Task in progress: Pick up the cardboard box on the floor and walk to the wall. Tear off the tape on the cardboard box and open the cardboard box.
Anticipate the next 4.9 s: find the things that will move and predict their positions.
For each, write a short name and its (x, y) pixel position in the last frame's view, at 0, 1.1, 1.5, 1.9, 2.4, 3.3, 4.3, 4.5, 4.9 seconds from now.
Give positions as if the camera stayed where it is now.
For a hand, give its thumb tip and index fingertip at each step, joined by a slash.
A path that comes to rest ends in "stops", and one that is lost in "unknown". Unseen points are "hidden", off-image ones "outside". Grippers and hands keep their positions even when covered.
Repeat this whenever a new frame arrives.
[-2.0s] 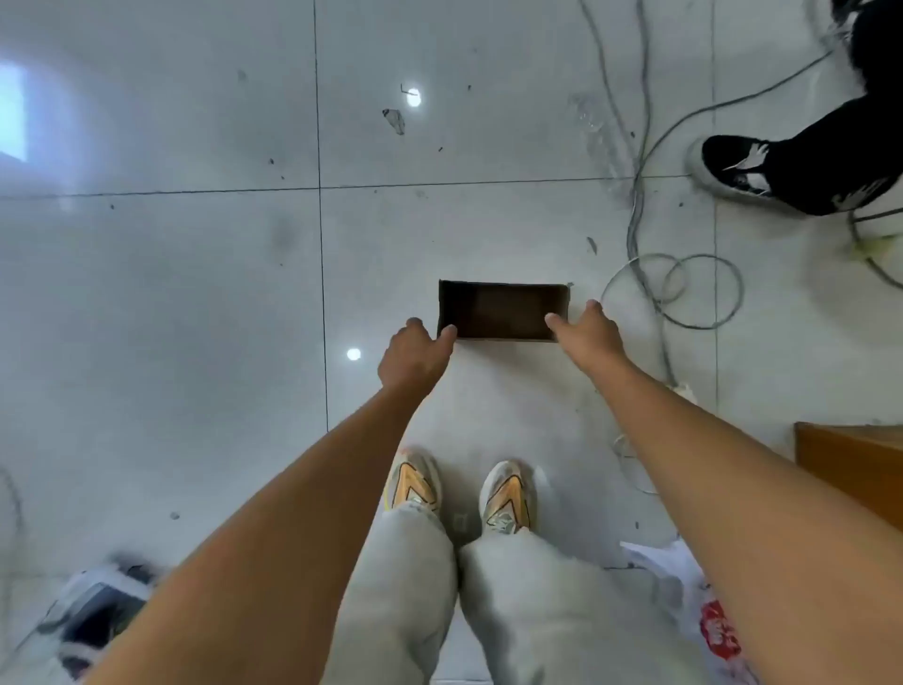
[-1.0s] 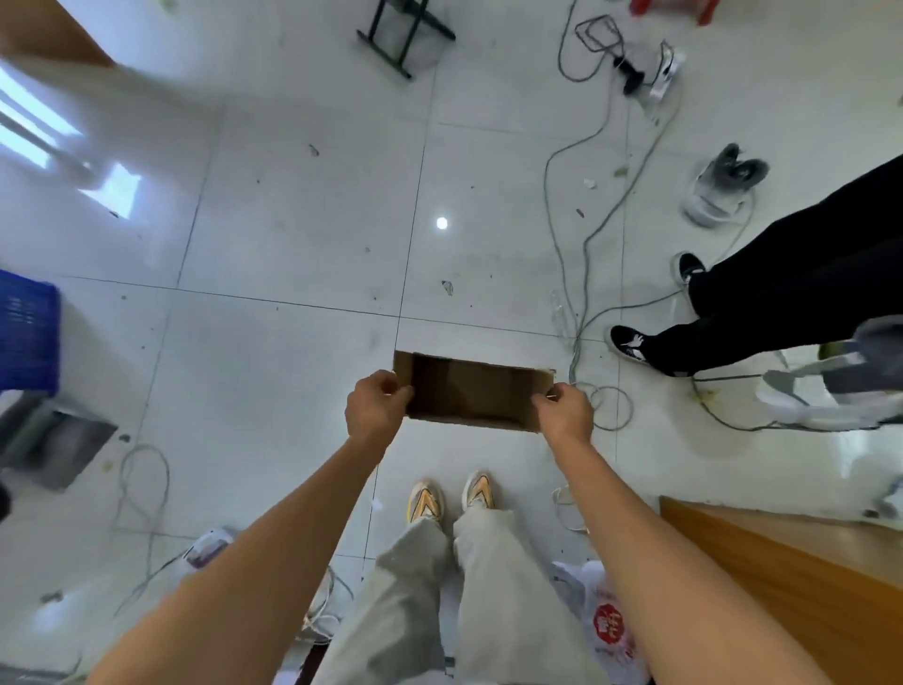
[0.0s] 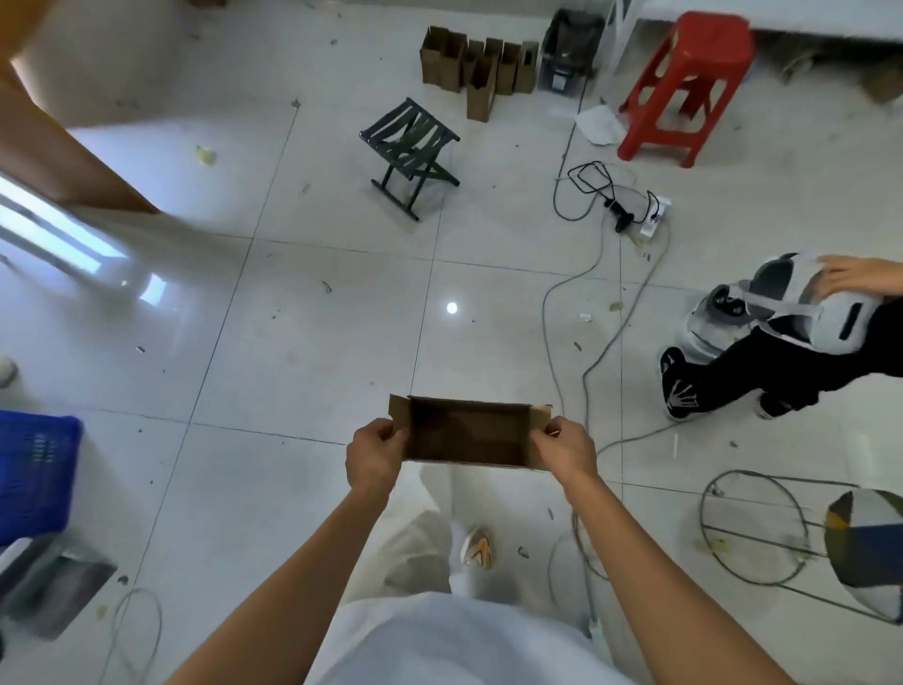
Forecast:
brown cardboard box: (470, 432) (508, 139) (502, 69) (506, 10) outside outside (470, 33) (478, 42) (493, 40)
left hand: (400, 434)/(404, 439) (453, 137)/(454, 136) (453, 67)/(456, 68) (460, 6)/(460, 10) outside outside (446, 3)/(448, 17) (463, 12)/(460, 30) (483, 8)/(479, 19)
right hand: (536, 431)/(538, 436) (560, 137)/(561, 146) (551, 65)/(550, 73) outside/(550, 12) outside outside (492, 26)/(494, 32) (497, 30)/(500, 34) (511, 41)/(521, 27)

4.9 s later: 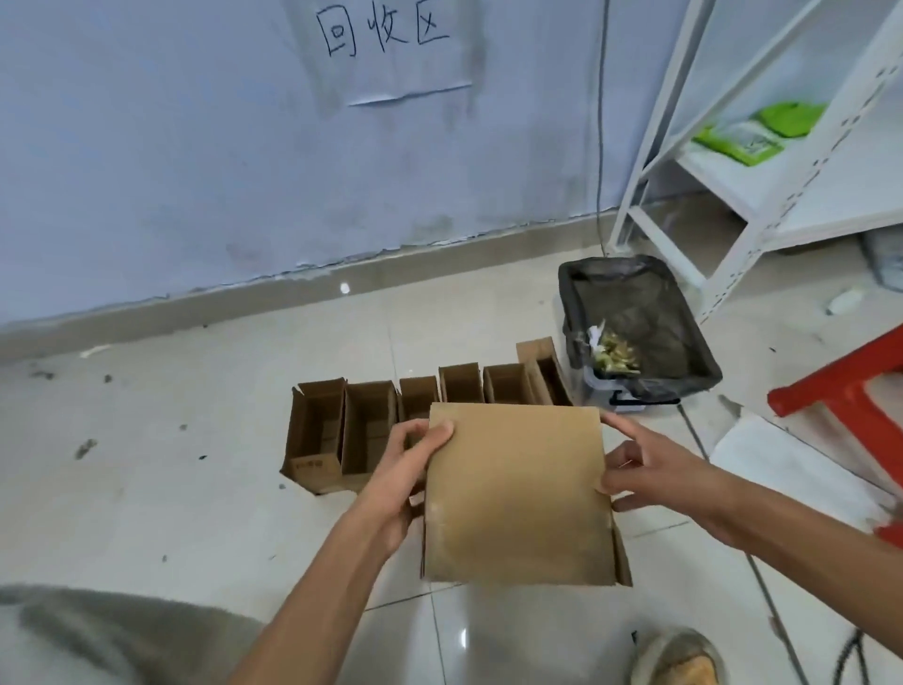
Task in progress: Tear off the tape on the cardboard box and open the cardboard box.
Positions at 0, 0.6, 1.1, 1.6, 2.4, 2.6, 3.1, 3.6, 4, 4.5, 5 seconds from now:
brown cardboard box: (519, 493) (449, 496) (315, 585) (375, 507) (383, 573) (374, 585) (367, 592) (371, 609) (377, 617) (370, 622) (360, 630)
left hand: (455, 423)/(442, 427) (459, 476)/(397, 391) (394, 623)/(348, 381) (412, 589)/(424, 379) (397, 666)/(436, 444) (385, 668)/(422, 448) (381, 675)/(420, 454) outside/(425, 463) outside/(439, 476) outside/(434, 474) outside/(428, 475)
right hand: (592, 488)/(587, 411) (552, 479)/(540, 452) (400, 541)/(407, 402) (428, 532)/(398, 474) (430, 577)/(398, 585) (421, 590)/(406, 610) (421, 599)/(408, 617) (438, 602)/(427, 606) (445, 618)/(427, 649) (440, 621)/(419, 661) (441, 612)/(420, 657)

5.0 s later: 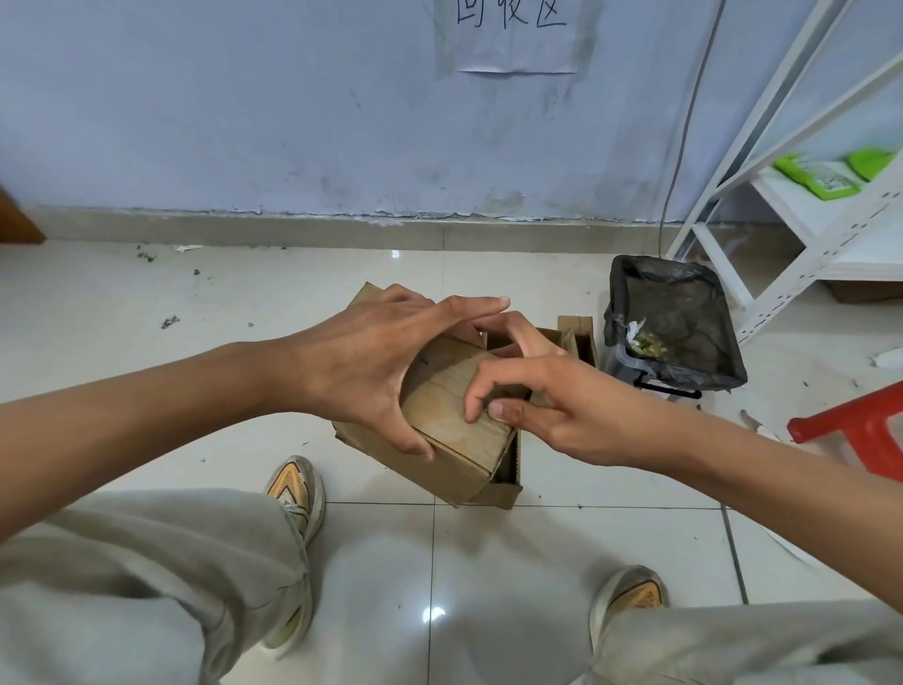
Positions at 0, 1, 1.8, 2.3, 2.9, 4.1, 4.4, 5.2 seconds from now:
brown cardboard box: (427, 397) (415, 351) (410, 382) (412, 379) (443, 398) (435, 407) (442, 409) (451, 379)
strip of clear packing tape: hidden hidden hidden (487, 344) (512, 341) (480, 375) (486, 371) (494, 363)
left hand: (433, 457)/(500, 302) (465, 415)/(468, 271) (467, 426)/(442, 310) (468, 426)/(444, 312) (447, 449)/(464, 313) (413, 469)/(462, 345) (419, 470)/(475, 346) (434, 444)/(480, 336)
right hand: (485, 406)/(467, 421) (480, 343)/(506, 357) (514, 316)/(504, 351) (480, 344)/(501, 365) (518, 335)/(526, 346) (497, 370)/(480, 378) (486, 368)/(494, 382) (496, 364)/(495, 368)

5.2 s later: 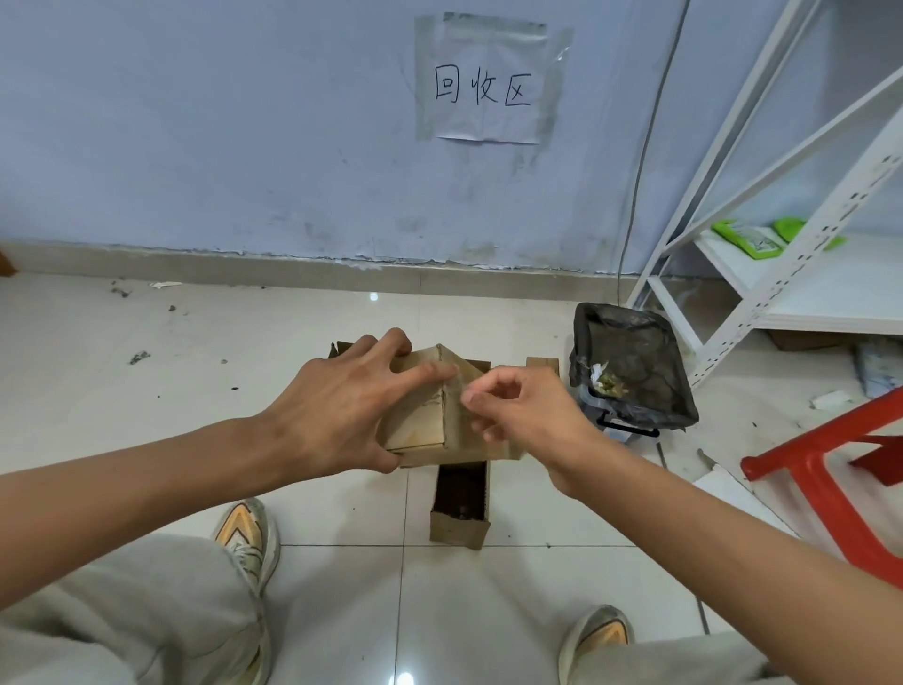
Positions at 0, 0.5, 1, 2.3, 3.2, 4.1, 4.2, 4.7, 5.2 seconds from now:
brown cardboard box: (420, 408) (428, 400) (425, 440) (414, 401) (388, 400) (402, 395) (401, 391) (398, 389) (408, 389)
strip of clear packing tape: (460, 394) (478, 388) (459, 403) (473, 400) (452, 394) (470, 398) (467, 392) (459, 389) (476, 384)
left hand: (403, 471)/(447, 369) (408, 472)/(453, 365) (452, 473)/(457, 375) (448, 460)/(441, 374) (434, 463)/(423, 380) (435, 450)/(422, 363) (432, 445)/(420, 360) (434, 447)/(422, 358) (441, 452)/(434, 359)
right hand: (462, 395)/(462, 399) (476, 401)/(485, 397) (458, 406)/(450, 397) (474, 393)/(483, 387) (445, 392)/(448, 405) (478, 394)/(466, 385) (469, 400)/(464, 381) (450, 405)/(460, 379) (474, 387)/(473, 390)

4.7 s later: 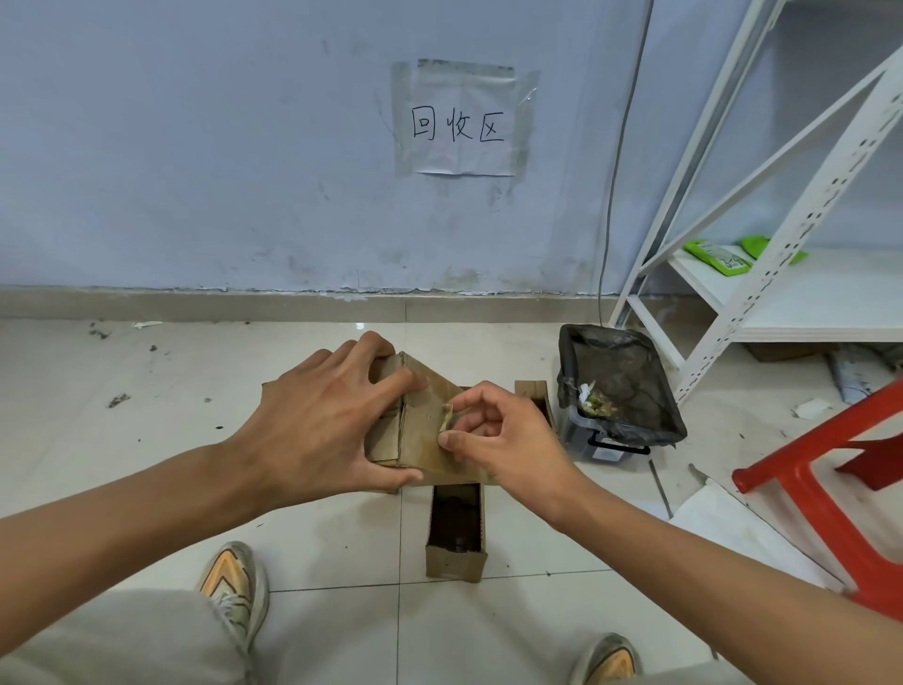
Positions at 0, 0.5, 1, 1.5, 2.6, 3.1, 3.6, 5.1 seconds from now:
brown cardboard box: (387, 424) (396, 422) (417, 425) (409, 440) (385, 372) (381, 382) (393, 374) (406, 356)
strip of clear packing tape: (447, 419) (464, 413) (473, 406) (446, 421) (435, 356) (430, 363) (451, 363) (472, 355)
left hand: (424, 481)/(409, 391) (432, 486)/(421, 391) (419, 476)/(404, 386) (426, 491)/(424, 410) (430, 426)/(432, 342) (409, 424)/(410, 347) (412, 413)/(420, 347) (423, 401)/(435, 332)
right hand: (439, 436)/(448, 409) (462, 417)/(462, 419) (472, 412)/(475, 411) (448, 414)/(448, 421) (416, 350)/(448, 376) (427, 360)/(440, 370) (449, 363)/(441, 368) (478, 342)/(467, 345)

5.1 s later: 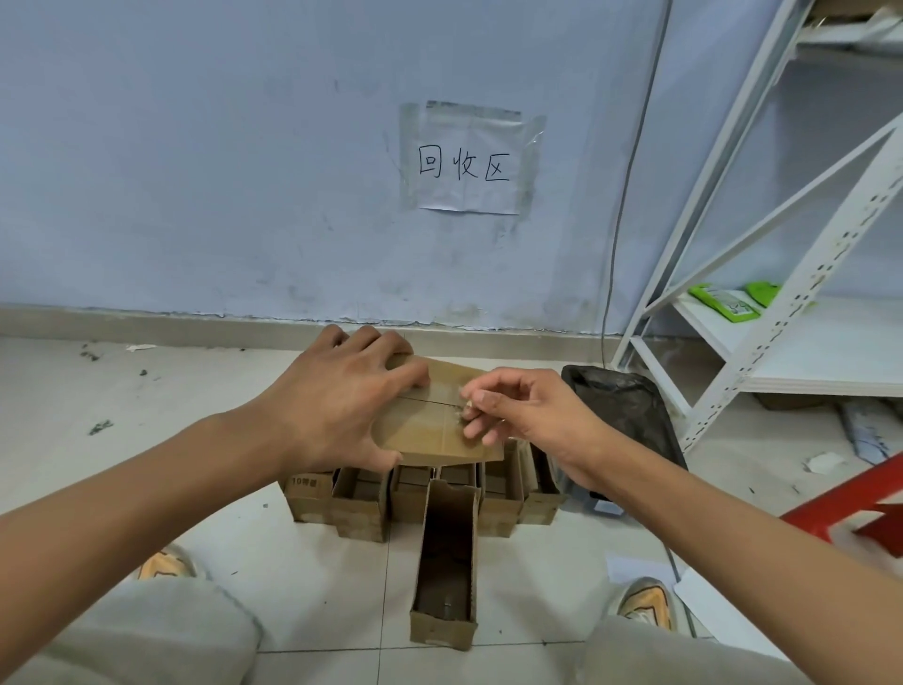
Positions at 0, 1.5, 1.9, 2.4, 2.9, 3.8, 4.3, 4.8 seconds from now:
brown cardboard box: (395, 410) (389, 406) (389, 407) (382, 413) (383, 416) (371, 406) (368, 413) (364, 400)
left hand: (410, 461)/(428, 383) (407, 458)/(414, 383) (408, 459)/(416, 389) (405, 464)/(416, 389) (422, 465)/(423, 381) (407, 454)/(411, 373) (409, 468)/(414, 386) (400, 465)/(401, 389)
right hand: (474, 395)/(462, 398) (477, 409)/(476, 412) (454, 402)/(474, 411) (462, 425)/(464, 425) (461, 421)/(466, 419) (464, 396)/(458, 395) (459, 403)/(463, 411) (467, 395)/(465, 384)

